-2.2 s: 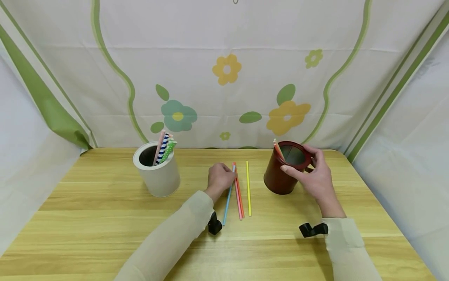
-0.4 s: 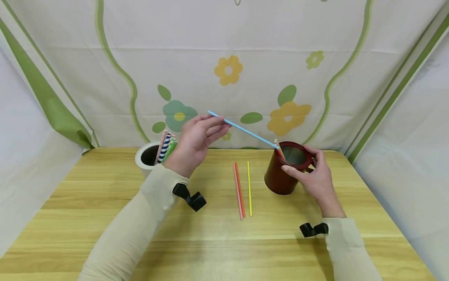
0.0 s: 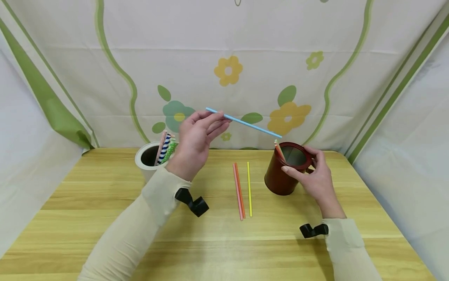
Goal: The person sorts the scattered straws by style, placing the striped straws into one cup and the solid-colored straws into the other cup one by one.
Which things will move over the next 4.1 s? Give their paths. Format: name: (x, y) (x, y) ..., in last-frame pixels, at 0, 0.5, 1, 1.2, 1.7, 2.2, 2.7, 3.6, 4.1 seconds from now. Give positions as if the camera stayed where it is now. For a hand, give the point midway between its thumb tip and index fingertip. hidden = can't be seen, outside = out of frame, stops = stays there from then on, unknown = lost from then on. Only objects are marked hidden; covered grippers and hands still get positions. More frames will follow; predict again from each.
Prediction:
blue straw: (243, 123) (252, 128) (264, 142) (271, 150) (277, 154) (280, 155) (278, 152) (278, 148) (278, 148)
left hand: (219, 112) (232, 119) (251, 133) (258, 141) (264, 151) (274, 154) (278, 157) (280, 157) (269, 161)

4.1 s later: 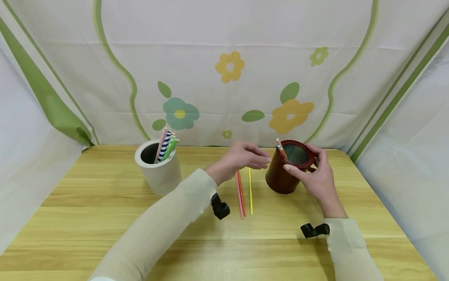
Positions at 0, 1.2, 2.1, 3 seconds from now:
left hand: (271, 160) (236, 175) stops

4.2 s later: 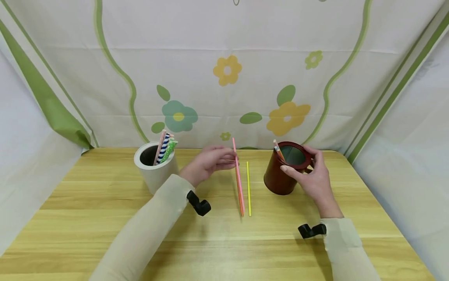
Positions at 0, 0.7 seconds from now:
pink straw: (238, 174) (232, 147)
left hand: (235, 154) (224, 124)

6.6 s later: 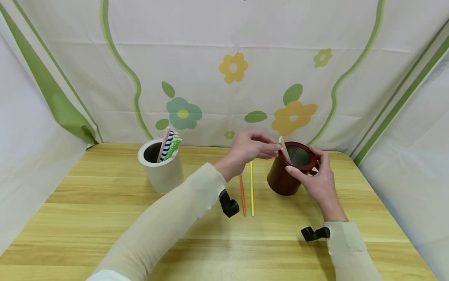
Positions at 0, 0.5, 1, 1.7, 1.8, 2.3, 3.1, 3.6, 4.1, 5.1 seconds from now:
orange straw: (242, 188) (242, 188) (242, 188) (242, 188) (242, 188) (242, 188) (234, 186) (233, 187) (233, 187) (227, 182)
left hand: (280, 146) (262, 153) (242, 168) (241, 176) (241, 175) (241, 176) (238, 175) (239, 175) (238, 173) (229, 162)

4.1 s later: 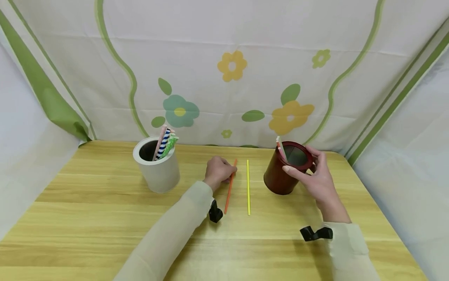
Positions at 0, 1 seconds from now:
left hand: (234, 173) (226, 161)

